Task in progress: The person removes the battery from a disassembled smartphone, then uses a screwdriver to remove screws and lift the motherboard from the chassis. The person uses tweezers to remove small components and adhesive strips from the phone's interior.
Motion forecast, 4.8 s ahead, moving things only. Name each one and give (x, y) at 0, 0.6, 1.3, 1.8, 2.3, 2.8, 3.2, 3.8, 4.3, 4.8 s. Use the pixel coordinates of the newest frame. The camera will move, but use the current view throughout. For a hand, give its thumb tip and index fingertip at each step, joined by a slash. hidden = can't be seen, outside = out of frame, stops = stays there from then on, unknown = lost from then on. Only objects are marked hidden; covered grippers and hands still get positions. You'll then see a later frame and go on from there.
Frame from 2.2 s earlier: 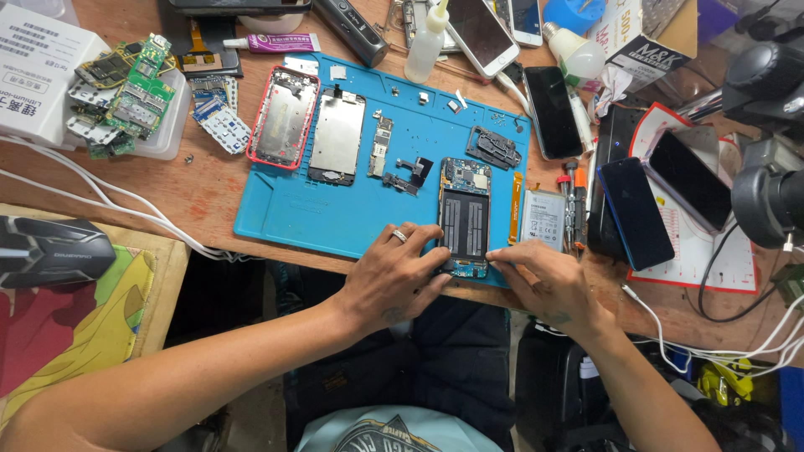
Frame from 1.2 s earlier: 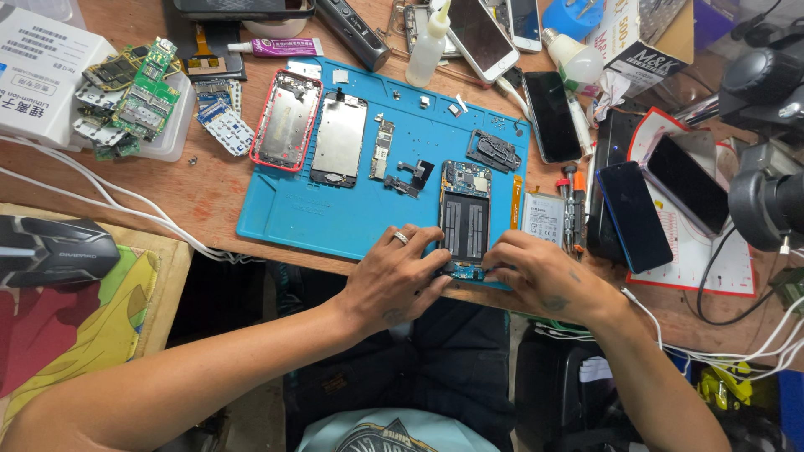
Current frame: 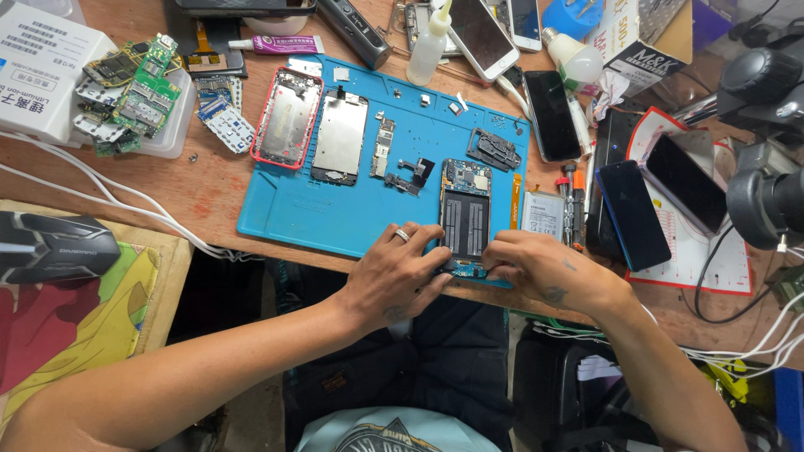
right hand: (495, 280)/(487, 269) (490, 282)/(489, 271) (501, 273)/(500, 268) (496, 279)/(493, 270) (486, 274)/(493, 266) (491, 266)/(490, 251) (480, 280)/(486, 261) (462, 281)/(464, 266) stops

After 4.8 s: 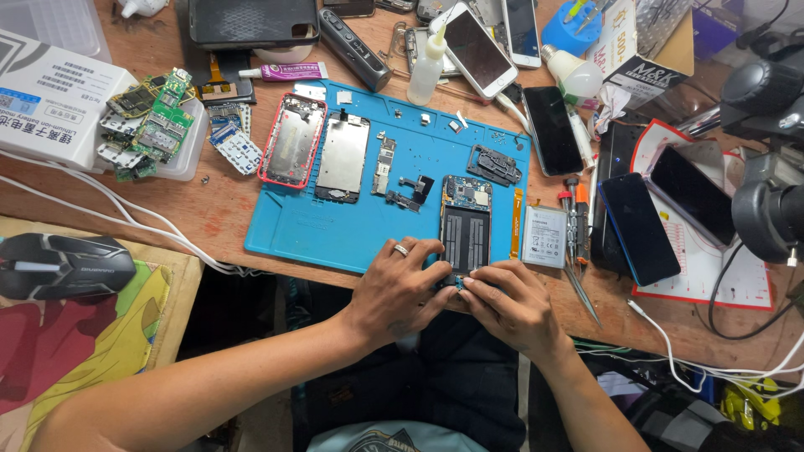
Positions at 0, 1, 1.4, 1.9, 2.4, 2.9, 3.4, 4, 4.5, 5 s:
small blue circuit board: (455, 281) (457, 283) (457, 282) (459, 281) (459, 280) hidden hidden (515, 271) (543, 246) (515, 186)
left hand: (451, 292)/(443, 270) (450, 295)/(444, 271) (451, 290)/(443, 272) (454, 288)/(443, 270) (456, 288)/(442, 271) (458, 290)/(443, 270) (459, 288)/(443, 271) (457, 299)/(444, 271) (458, 300)/(443, 277) (457, 315)/(437, 290)
right hand: (461, 295)/(466, 281) (461, 295)/(468, 281) (463, 294)/(471, 282) (461, 294)/(470, 280) (461, 299)/(464, 277) (460, 297)/(467, 279) (460, 297)/(467, 280) (508, 279)/(513, 270) (540, 255)/(544, 241) (519, 190)/(521, 181)

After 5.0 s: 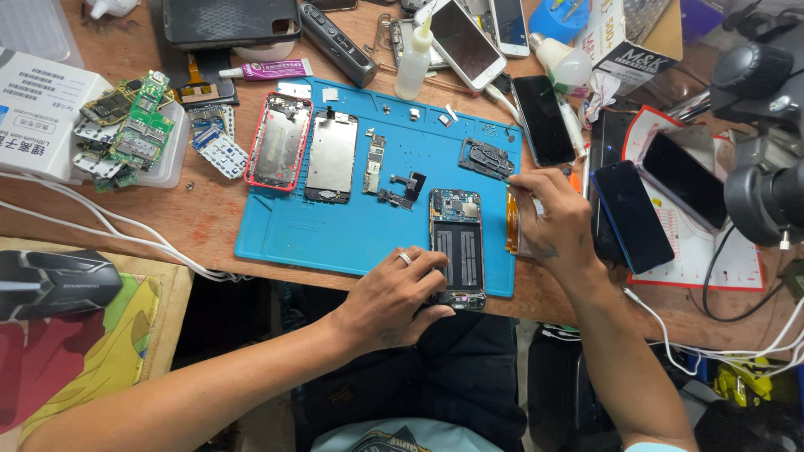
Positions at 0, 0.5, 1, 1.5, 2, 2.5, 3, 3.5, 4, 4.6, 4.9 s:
small blue circuit board: (507, 182) (485, 180) stops
red-capped precision screwdriver: (568, 209) (568, 209) (568, 209) (568, 209) (568, 209) (568, 209) (569, 206) (564, 215) (573, 214) (519, 238) (528, 210)
right hand: (512, 187)/(514, 178) (500, 189)/(498, 181) (490, 201)/(486, 188) (489, 217)/(487, 209) (529, 188)/(528, 181) (588, 212)/(596, 204) (549, 190)/(575, 193) (561, 195)/(580, 193) (562, 199)/(574, 172) (496, 251)/(524, 212) (502, 223)/(549, 177)

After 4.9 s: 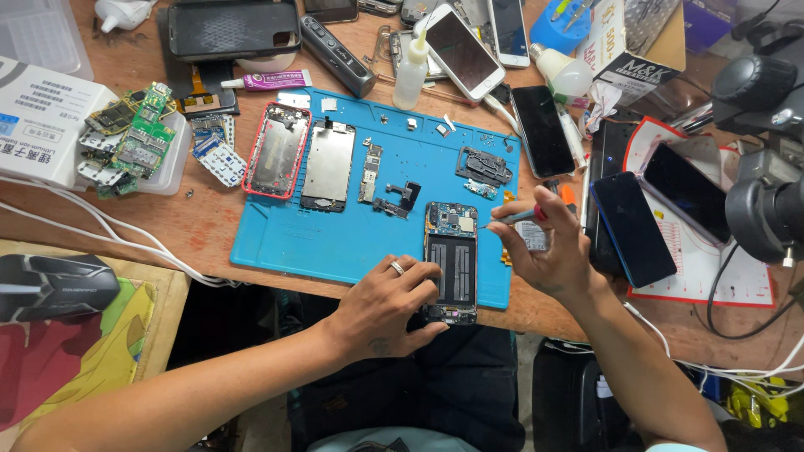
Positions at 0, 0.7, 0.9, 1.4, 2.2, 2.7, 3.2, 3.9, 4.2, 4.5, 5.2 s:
red-capped precision screwdriver: (516, 217) (509, 217) (508, 217) (496, 227) (481, 223) (491, 219) (492, 221) (494, 215) (496, 213) stops
left hand: (439, 330)/(425, 300) (440, 328)/(426, 299) (439, 329)/(426, 298) (439, 329)/(423, 299) (444, 305)/(424, 294) (446, 256)/(442, 247) (445, 263)/(438, 253) stops
right hand: (495, 230)/(539, 185) (489, 227)/(530, 186) (486, 226)/(527, 187) (473, 238)/(507, 211) (482, 232)/(485, 202) (487, 226)/(499, 195) (477, 234)/(493, 202) (492, 224)/(505, 187) (489, 222)/(504, 179) stops

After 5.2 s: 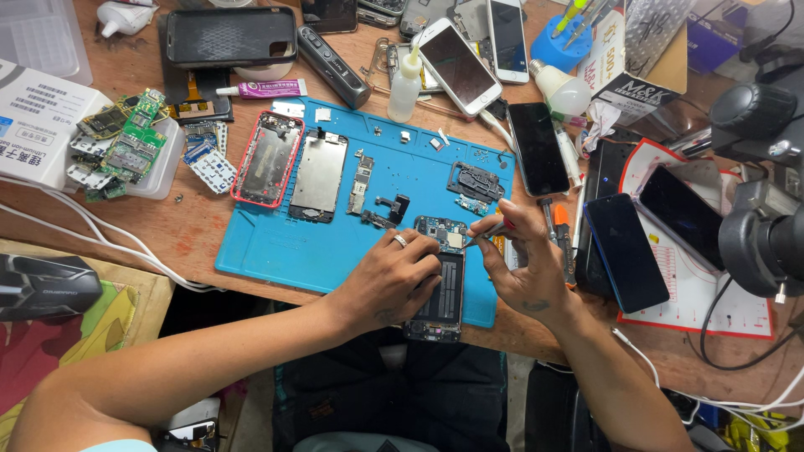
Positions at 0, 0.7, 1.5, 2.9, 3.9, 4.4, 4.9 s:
red-capped precision screwdriver: (487, 234) (484, 238) (483, 240) (470, 257) stops
right hand: (478, 245)/(499, 203) (474, 249)/(495, 211) (481, 247)/(495, 211) (460, 260)/(462, 252) (458, 262)/(468, 250) stops

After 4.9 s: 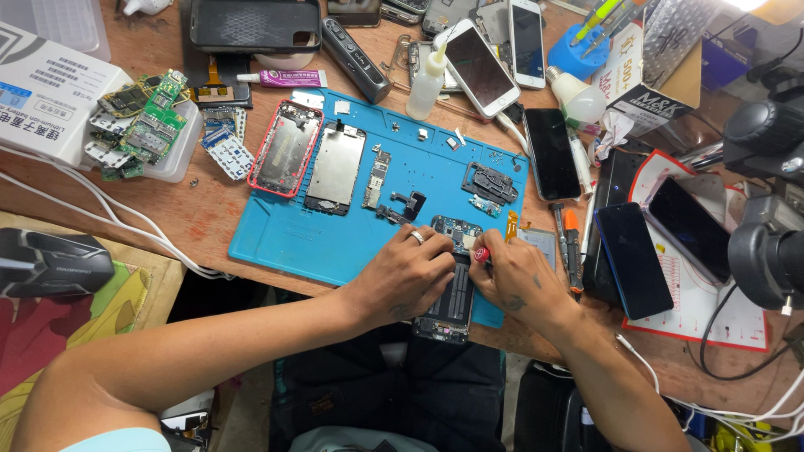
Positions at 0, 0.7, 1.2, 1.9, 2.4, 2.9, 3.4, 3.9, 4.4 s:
red-capped precision screwdriver: (477, 254) (476, 254) (475, 253) (477, 256) (477, 258) (477, 258) (485, 255) (527, 178) (510, 158)
right hand: (474, 259)/(482, 251) (471, 262)/(483, 252) (473, 264)/(487, 250) (476, 267)/(487, 250) (475, 268)/(485, 252) (476, 270)/(489, 254) (483, 265)/(491, 250) (520, 191)/(535, 179) (517, 171)/(511, 142)

